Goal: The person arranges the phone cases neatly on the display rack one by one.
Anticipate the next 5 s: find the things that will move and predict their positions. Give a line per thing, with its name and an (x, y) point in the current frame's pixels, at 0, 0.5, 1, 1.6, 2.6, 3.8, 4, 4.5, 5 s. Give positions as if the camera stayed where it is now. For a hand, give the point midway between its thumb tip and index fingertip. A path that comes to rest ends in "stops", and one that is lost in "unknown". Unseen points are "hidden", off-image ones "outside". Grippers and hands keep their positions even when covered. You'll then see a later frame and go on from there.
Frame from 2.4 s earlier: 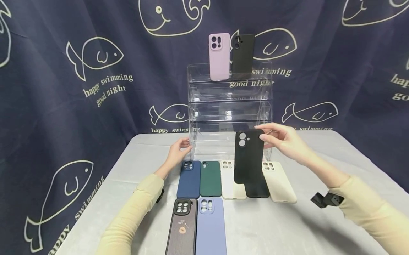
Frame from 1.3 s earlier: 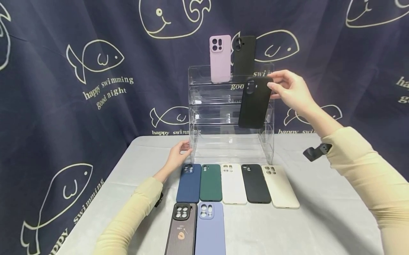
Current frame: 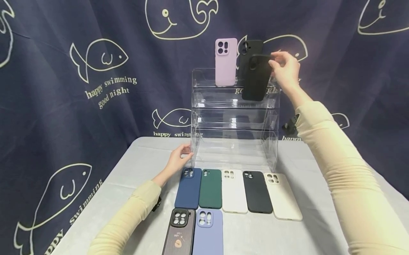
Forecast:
right hand: (275, 56) (267, 61) (270, 71) (270, 78) (270, 102) (252, 147) (246, 157) (229, 184) (218, 212)

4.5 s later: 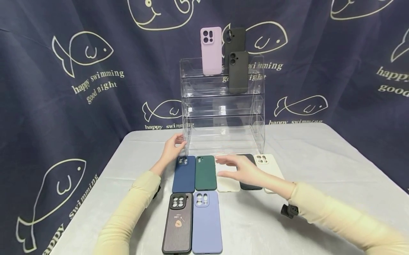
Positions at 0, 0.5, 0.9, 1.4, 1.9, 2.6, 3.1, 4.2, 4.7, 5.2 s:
light periwinkle phone case: (207, 220) (207, 220) (207, 220) (207, 224) (207, 224) (210, 216) (213, 205) (220, 164) (225, 136) (225, 110)
right hand: (220, 167) (212, 193) (212, 198) (214, 202) (217, 206) (222, 198) (223, 181) (231, 142) (237, 116) (238, 91)

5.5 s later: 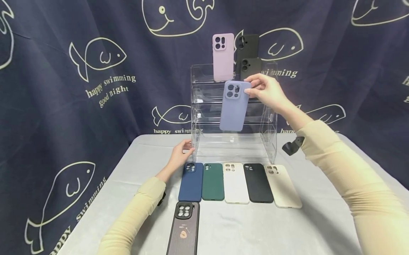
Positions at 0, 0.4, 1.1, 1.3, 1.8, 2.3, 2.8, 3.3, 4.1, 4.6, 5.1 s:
light periwinkle phone case: (235, 106) (232, 87) (228, 73) (226, 72) (224, 78) stops
right hand: (250, 86) (249, 66) (242, 54) (240, 53) (237, 57) (241, 63) (239, 70) (255, 75) (273, 110) (281, 129) (281, 141)

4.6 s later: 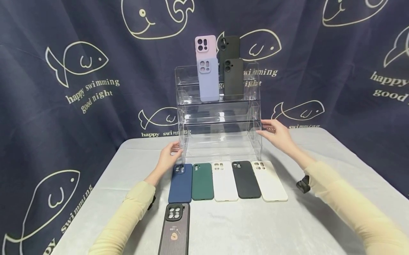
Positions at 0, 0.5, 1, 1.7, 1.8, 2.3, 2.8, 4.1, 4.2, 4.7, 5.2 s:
left hand: (185, 147) (185, 146) (184, 146) (185, 146) (184, 146) (185, 147) (179, 154) (177, 194) (177, 198) (175, 208) (174, 212)
right hand: (264, 126) (265, 138) stops

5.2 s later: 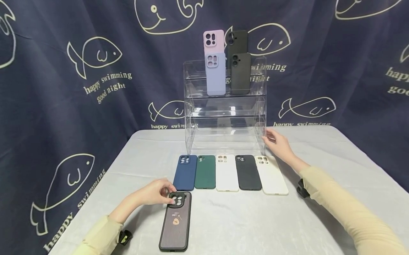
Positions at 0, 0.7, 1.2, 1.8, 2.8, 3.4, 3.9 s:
brown cartoon phone case with black rim: (176, 220) (177, 209) (186, 200) (196, 179) (221, 148) (226, 126) (232, 108)
left hand: (178, 199) (180, 187) (190, 177) (196, 158) (215, 131) (221, 109) (227, 90)

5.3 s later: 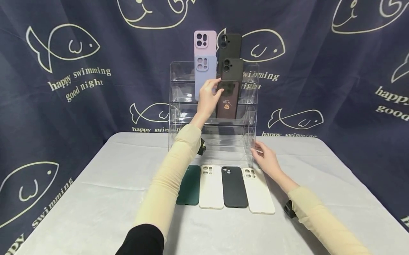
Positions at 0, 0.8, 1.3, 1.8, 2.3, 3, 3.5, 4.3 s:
left hand: (226, 83) (219, 90) (213, 102) (202, 114) (187, 130) (164, 144) (158, 149) (170, 162)

